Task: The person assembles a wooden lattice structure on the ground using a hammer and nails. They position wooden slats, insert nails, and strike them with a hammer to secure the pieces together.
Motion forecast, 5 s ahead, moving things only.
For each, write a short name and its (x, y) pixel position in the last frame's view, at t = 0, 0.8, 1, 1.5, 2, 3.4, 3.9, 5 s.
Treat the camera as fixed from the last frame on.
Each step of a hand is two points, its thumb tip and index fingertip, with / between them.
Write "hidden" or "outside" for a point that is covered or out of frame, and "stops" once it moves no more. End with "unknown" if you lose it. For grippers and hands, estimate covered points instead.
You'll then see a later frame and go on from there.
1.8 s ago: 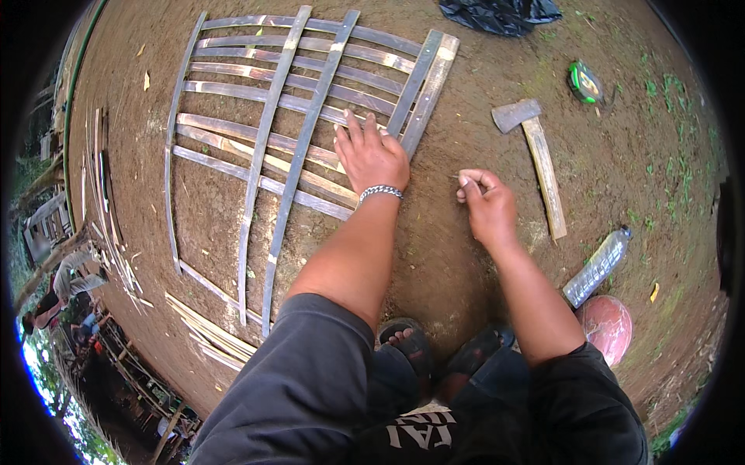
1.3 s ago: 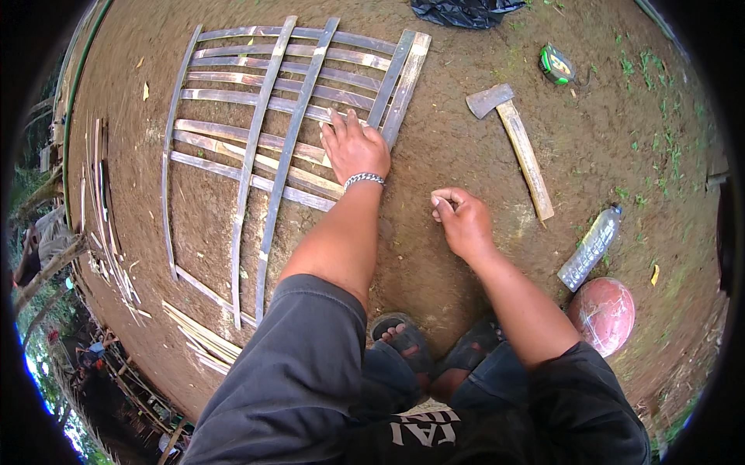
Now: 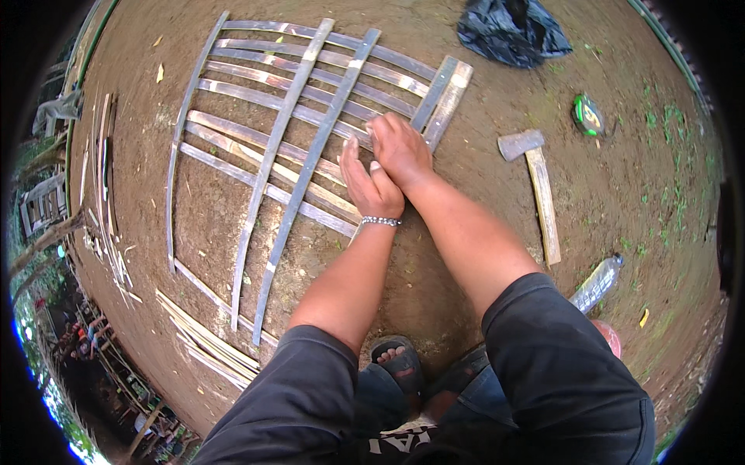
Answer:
hatchet with wooden handle: (540, 186) (540, 186) (540, 186) (540, 186) (540, 186) (546, 187) (523, 189) (459, 201)
left hand: (374, 164)/(355, 139) (404, 167)/(390, 145) (409, 169)/(398, 149) (416, 175)/(411, 162) (416, 172)/(415, 166) stops
right hand: (372, 135)/(372, 127) (428, 150)/(430, 149) (428, 165)/(431, 162) (421, 165)/(421, 162) (422, 164)/(422, 163) (545, 226)/(561, 202) (514, 243)/(519, 225) (481, 245)/(482, 217)

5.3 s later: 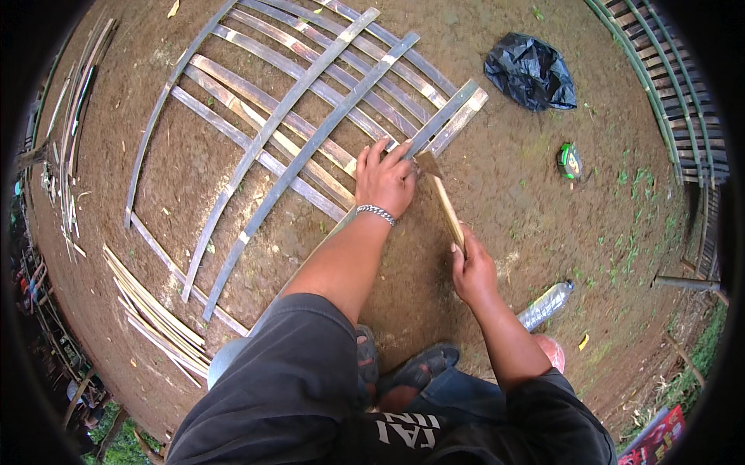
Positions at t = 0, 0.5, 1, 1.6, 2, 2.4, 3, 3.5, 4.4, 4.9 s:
hatchet with wooden handle: (445, 203) (454, 206) (450, 205) (450, 205) (457, 207) (445, 205) (447, 205) (467, 223) (437, 229) (432, 228)
left hand: (410, 171)/(410, 169) (410, 172)/(409, 169) (410, 172)/(408, 170) (410, 172)/(409, 171) (409, 172)/(409, 170) (408, 172)/(407, 170) (408, 172)/(407, 170) (409, 180)/(396, 139) (407, 180)/(378, 140) (408, 181)/(378, 141)
right hand: (456, 248)/(461, 223) (458, 248)/(465, 222) (456, 249)/(461, 224) (455, 249)/(462, 224) (457, 248)/(463, 222) (453, 248)/(458, 224) (454, 248)/(461, 222) (461, 260)/(471, 237) (424, 257)/(428, 244) (419, 254)/(422, 241)

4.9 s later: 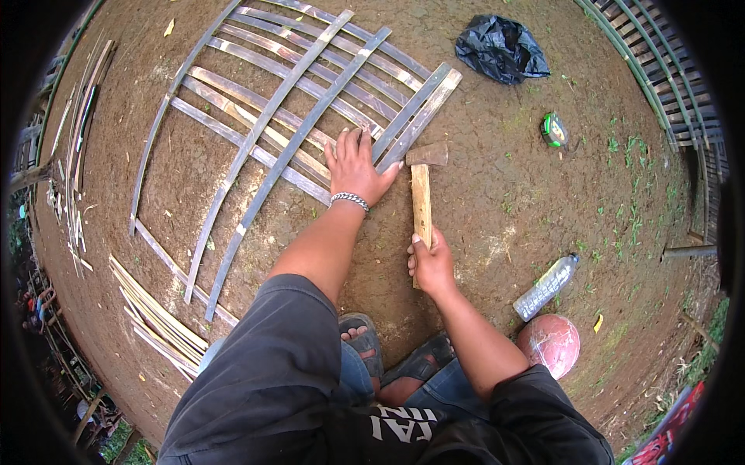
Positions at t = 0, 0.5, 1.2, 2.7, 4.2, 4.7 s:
hatchet with wooden handle: (421, 206) (422, 206) (420, 206) (427, 207) (454, 188) (459, 204)
right hand: (413, 236)/(416, 225) (411, 236)/(414, 226) (408, 236)/(411, 228) (421, 243)/(427, 231) (458, 222)/(460, 195) (451, 240)/(454, 224)

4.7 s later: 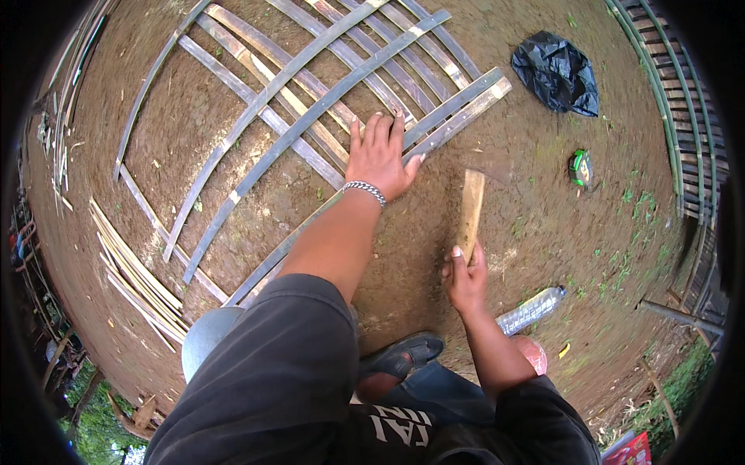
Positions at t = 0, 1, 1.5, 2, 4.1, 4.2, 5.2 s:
hatchet with wooden handle: (470, 214) (429, 211) (431, 211) (452, 188) (489, 190) (496, 194) (508, 220)
left hand: (415, 157)/(396, 116) (407, 158)/(396, 121) (409, 157)/(397, 119) (413, 155)/(401, 119) (412, 155)/(399, 121) (412, 155)/(400, 121) (352, 128)/(368, 122)
right hand: (453, 249)/(459, 232) (411, 237)/(410, 234) (414, 236)/(413, 234) (457, 232)/(465, 203) (484, 233)/(496, 212) (488, 235)/(501, 215) (395, 179)/(408, 165)

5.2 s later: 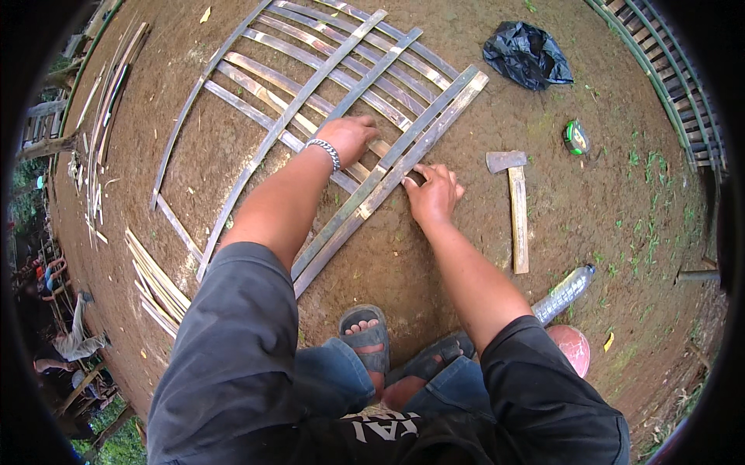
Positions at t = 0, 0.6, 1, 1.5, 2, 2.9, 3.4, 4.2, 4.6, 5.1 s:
small metal nail: hidden hidden hidden hidden hidden hidden hidden hidden (535, 89) (418, 169)
left hand: (361, 142)/(374, 135) (373, 137)/(385, 134) (374, 135)/(387, 132) (372, 135)/(387, 131) (387, 146)/(367, 123) (395, 163)/(376, 139) stops
right hand: (407, 183)/(416, 169) (412, 176)/(423, 163) (413, 174)/(424, 161) (414, 173)/(424, 161) (413, 174)/(423, 161) (426, 177)/(437, 161) (548, 60)/(544, 52) (540, 48)/(545, 50) (536, 91)/(539, 91) (423, 173)/(423, 171)

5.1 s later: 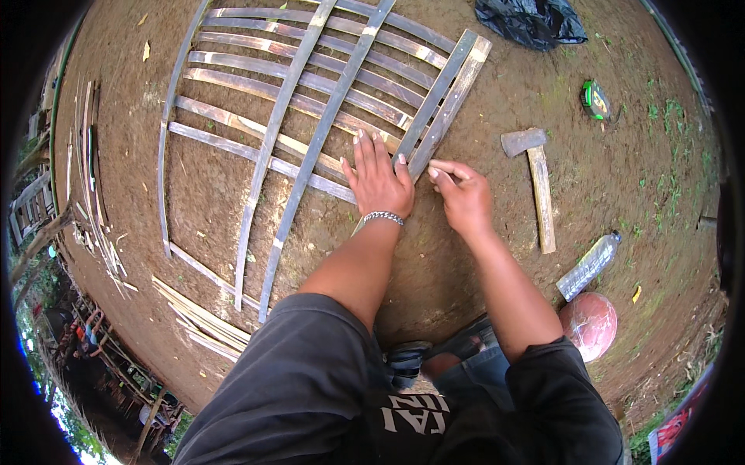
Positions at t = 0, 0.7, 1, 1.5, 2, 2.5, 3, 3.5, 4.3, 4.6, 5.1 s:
small metal nail: (428, 166) (420, 166) (418, 166) (413, 166) (413, 166) (412, 172) (418, 165) (418, 163) stops
left hand: (400, 160)/(374, 136) (412, 174)/(410, 165) (411, 172)/(408, 163) (410, 172)/(408, 164) (410, 171)/(407, 164) (409, 174)/(407, 168) (416, 169)/(414, 163) stops
right hand: (435, 171)/(434, 167) (423, 166)/(422, 166) (426, 171)/(423, 163) (432, 164)/(433, 148) (415, 69)/(425, 39) (410, 78)/(423, 52) (407, 79)/(423, 52) (406, 79)/(423, 52) (408, 79)/(424, 52) (405, 80)/(423, 51) (533, 207)/(555, 177)

